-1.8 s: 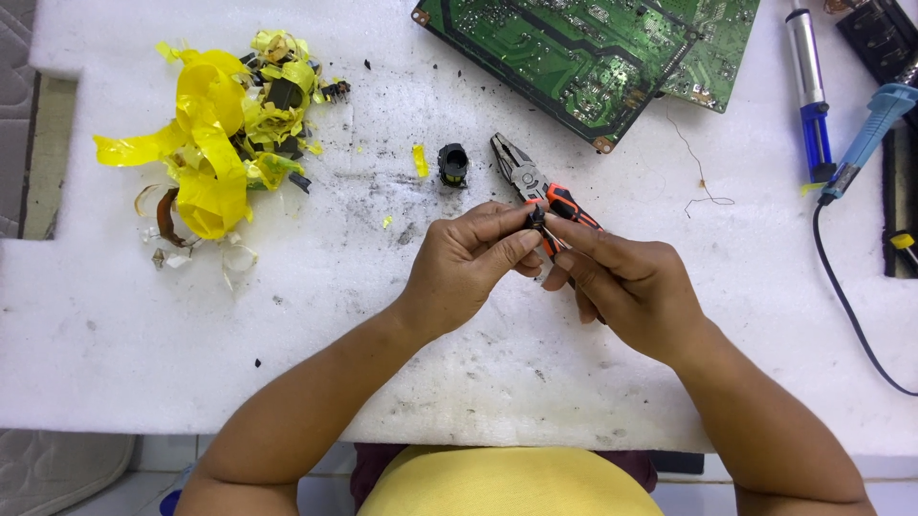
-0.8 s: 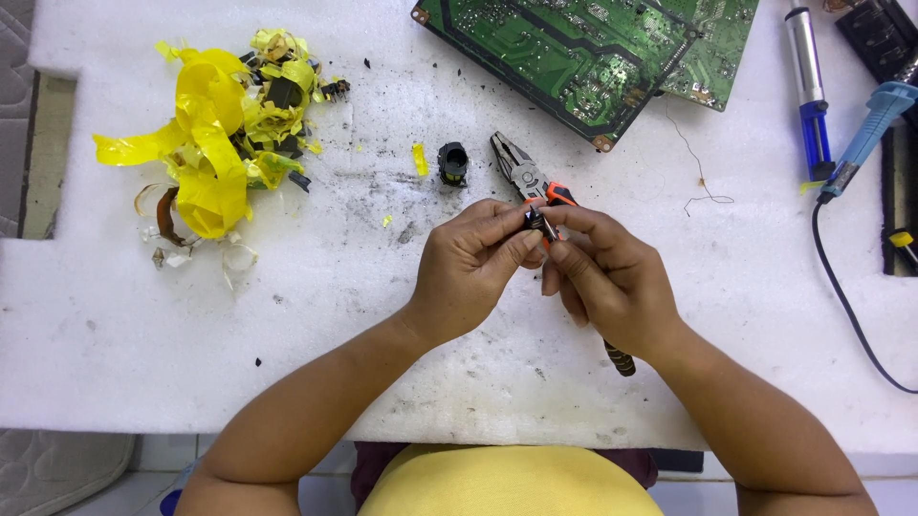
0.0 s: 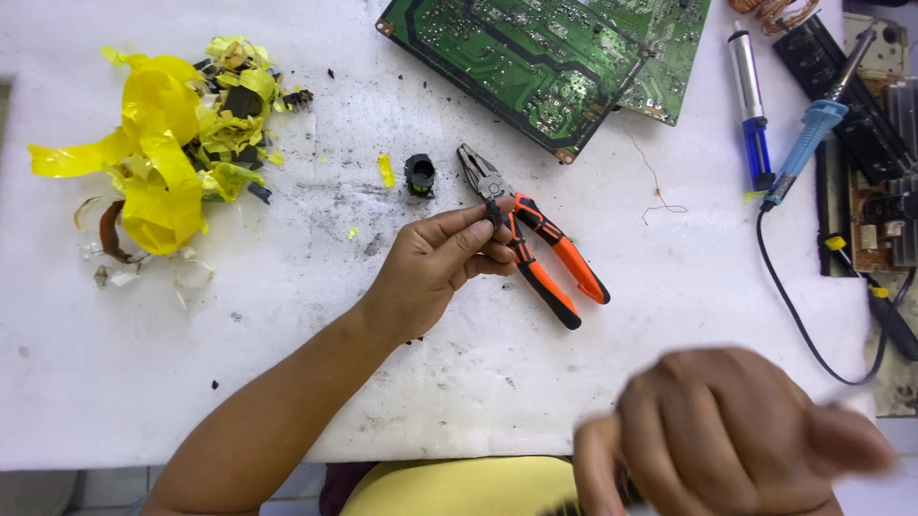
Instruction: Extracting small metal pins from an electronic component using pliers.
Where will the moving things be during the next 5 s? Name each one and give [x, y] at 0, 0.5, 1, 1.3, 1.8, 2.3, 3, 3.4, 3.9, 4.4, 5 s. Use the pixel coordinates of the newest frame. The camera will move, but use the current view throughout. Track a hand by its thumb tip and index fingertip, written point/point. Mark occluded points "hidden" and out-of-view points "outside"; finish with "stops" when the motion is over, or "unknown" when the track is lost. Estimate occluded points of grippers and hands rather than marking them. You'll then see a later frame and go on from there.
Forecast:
screwdriver with black and yellow handle: [688, 462] [699, 437] [711, 407] [719, 386] [565, 277] [564, 275] [548, 304] stops
left hand: [487, 231]/[508, 203] [479, 223]/[502, 198] [481, 228]/[494, 201] [480, 223]/[477, 204] [481, 222]/[479, 201] [487, 226]/[479, 201] [496, 234]/[488, 209] [495, 238]/[493, 217] [493, 237]/[492, 219] [494, 233]/[493, 215] [489, 228]/[491, 203]
right hand: [884, 455]/[795, 496] outside/[836, 485] [894, 396]/[799, 454] [814, 365]/[753, 427] [596, 236]/[542, 251] [572, 240]/[536, 232] [534, 263]/[510, 216] [528, 265]/[506, 229] [529, 260]/[506, 230] [531, 255]/[508, 226] [528, 265]/[508, 219]

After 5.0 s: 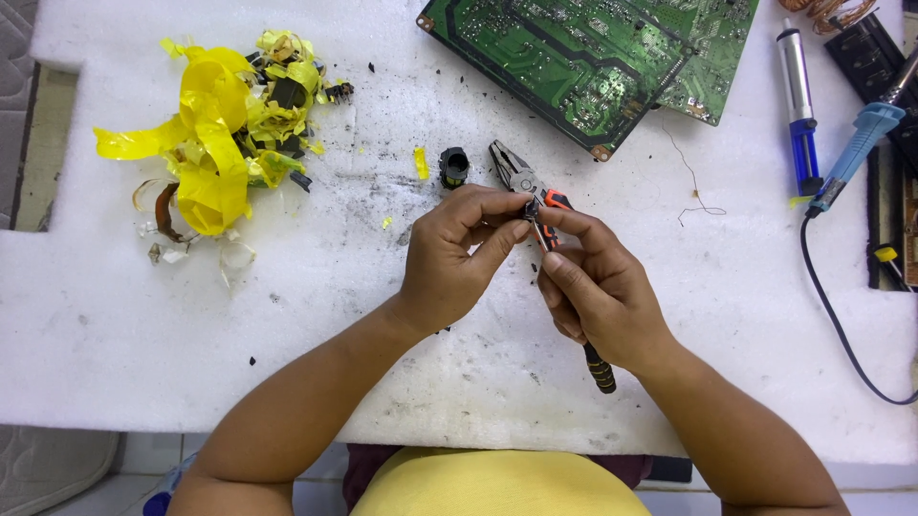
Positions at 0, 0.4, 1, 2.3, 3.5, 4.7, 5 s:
screwdriver with black and yellow handle: [572, 305] [576, 302] [582, 296] [585, 303] [598, 303] [569, 300] [569, 300]
left hand: [518, 220]/[520, 195] [519, 222]/[522, 197] [519, 220]/[536, 200] [521, 233]/[535, 202] [526, 233]/[543, 206] [527, 230]/[533, 196] [522, 224]/[533, 192]
right hand: [556, 259]/[537, 212] [563, 254]/[539, 217] [566, 252]/[548, 206] [569, 262]/[549, 225] [577, 260]/[556, 224] [553, 248]/[538, 221] [562, 235]/[544, 204]

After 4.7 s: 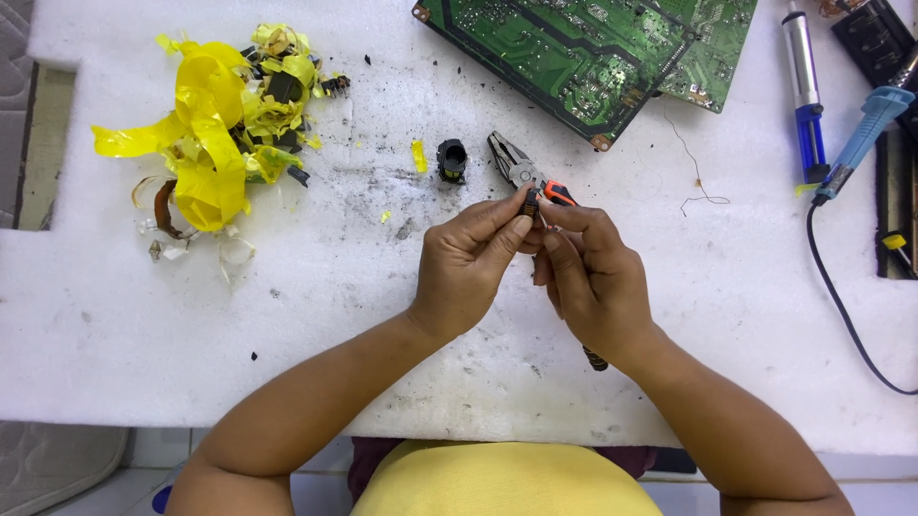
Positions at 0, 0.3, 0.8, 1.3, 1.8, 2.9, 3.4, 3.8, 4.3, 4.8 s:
small black component with copper winding: [531, 204] [529, 198] [529, 199] [531, 202] [530, 198] [532, 206] [532, 205] [531, 206] [531, 216] [536, 225]
screwdriver with black and yellow handle: [569, 292] [569, 292] [576, 298] [578, 292] [584, 294] [586, 288] [590, 286] [587, 290] [586, 291] [606, 293]
left hand: [526, 222]/[531, 188] [521, 216]/[532, 183] [515, 212]/[533, 184] [514, 215]/[531, 189] [514, 214]/[529, 189] [522, 219]/[531, 186] [517, 219]/[534, 192] [514, 218]/[532, 184] [520, 225]/[534, 195] [525, 238]/[538, 208]
right hand: [552, 240]/[537, 212] [561, 226]/[543, 196] [566, 241]/[545, 197] [561, 246]/[540, 207] [564, 235]/[538, 196] [566, 244]/[542, 205] [569, 240]/[545, 205] [565, 241]/[542, 208] [561, 247]/[542, 198] [572, 252]/[544, 216]

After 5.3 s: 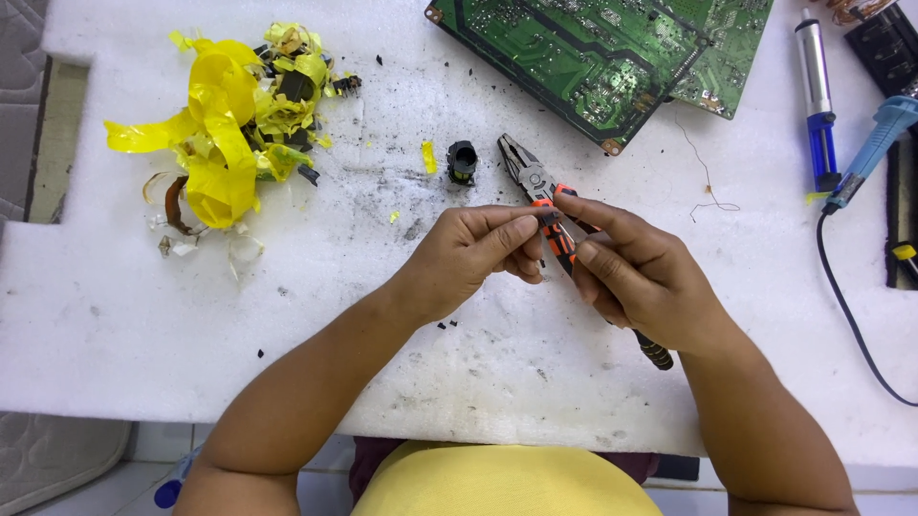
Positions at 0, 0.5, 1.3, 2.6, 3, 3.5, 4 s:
left hand: [527, 224]/[553, 210] [527, 213]/[554, 237] [536, 227]/[547, 204] [533, 234]/[549, 206] [528, 222]/[549, 206] [525, 221]/[556, 226] [528, 219]/[551, 211]

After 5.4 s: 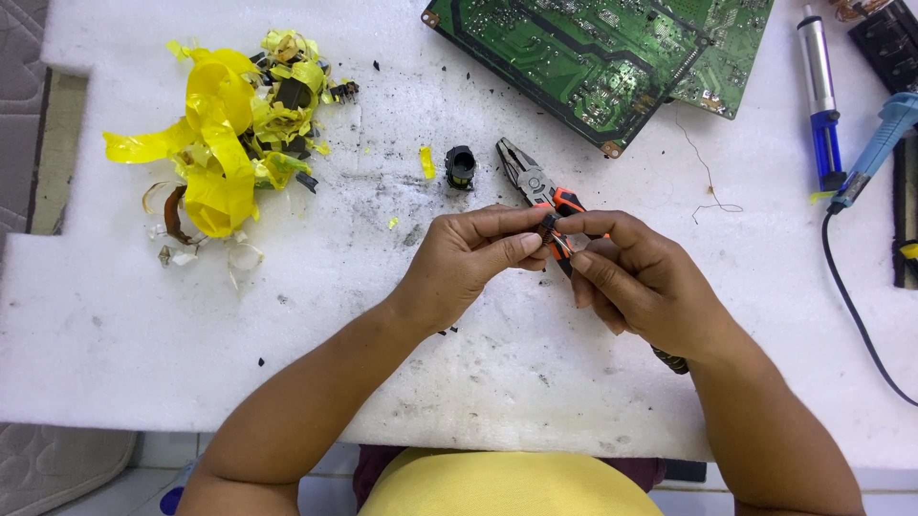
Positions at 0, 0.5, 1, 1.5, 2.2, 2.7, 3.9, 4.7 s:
screwdriver with black and yellow handle: [617, 301] [619, 303] [617, 303] [614, 303] [609, 304] [607, 303] [592, 303] [596, 306]
left hand: [533, 240]/[545, 212] [534, 242]/[540, 208] [540, 245]/[541, 216] [535, 239]/[531, 189] [539, 240]/[536, 194] [537, 236]/[535, 205] stops

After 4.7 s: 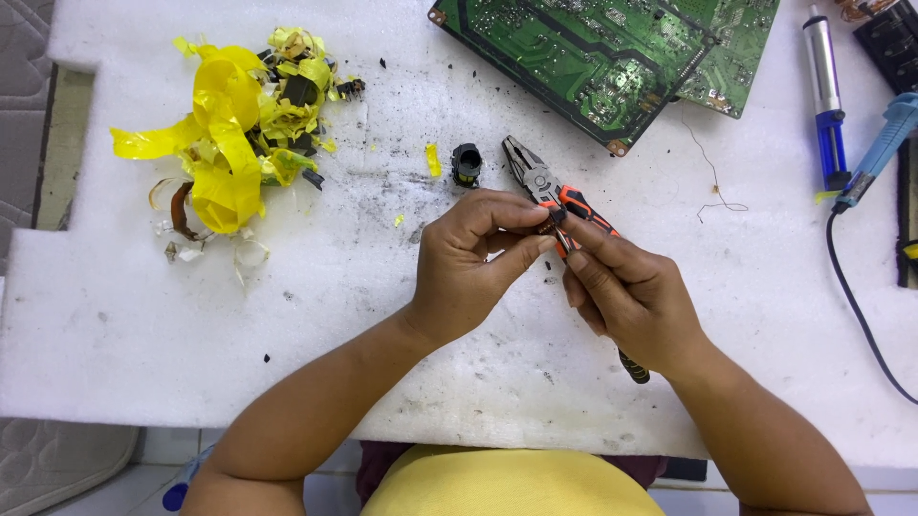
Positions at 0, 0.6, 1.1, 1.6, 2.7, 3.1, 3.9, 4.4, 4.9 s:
screwdriver with black and yellow handle: [601, 305] [598, 297] [599, 295] [602, 299] [598, 307] [598, 307] [593, 278] [598, 298] [590, 294]
right hand: [577, 259]/[558, 216] [580, 256]/[564, 219] [584, 254]/[570, 203] [580, 256]/[566, 208] [576, 256]/[556, 207] [578, 256]/[555, 211] [597, 248]/[570, 213] [578, 254]/[563, 202] [577, 257]/[563, 217]

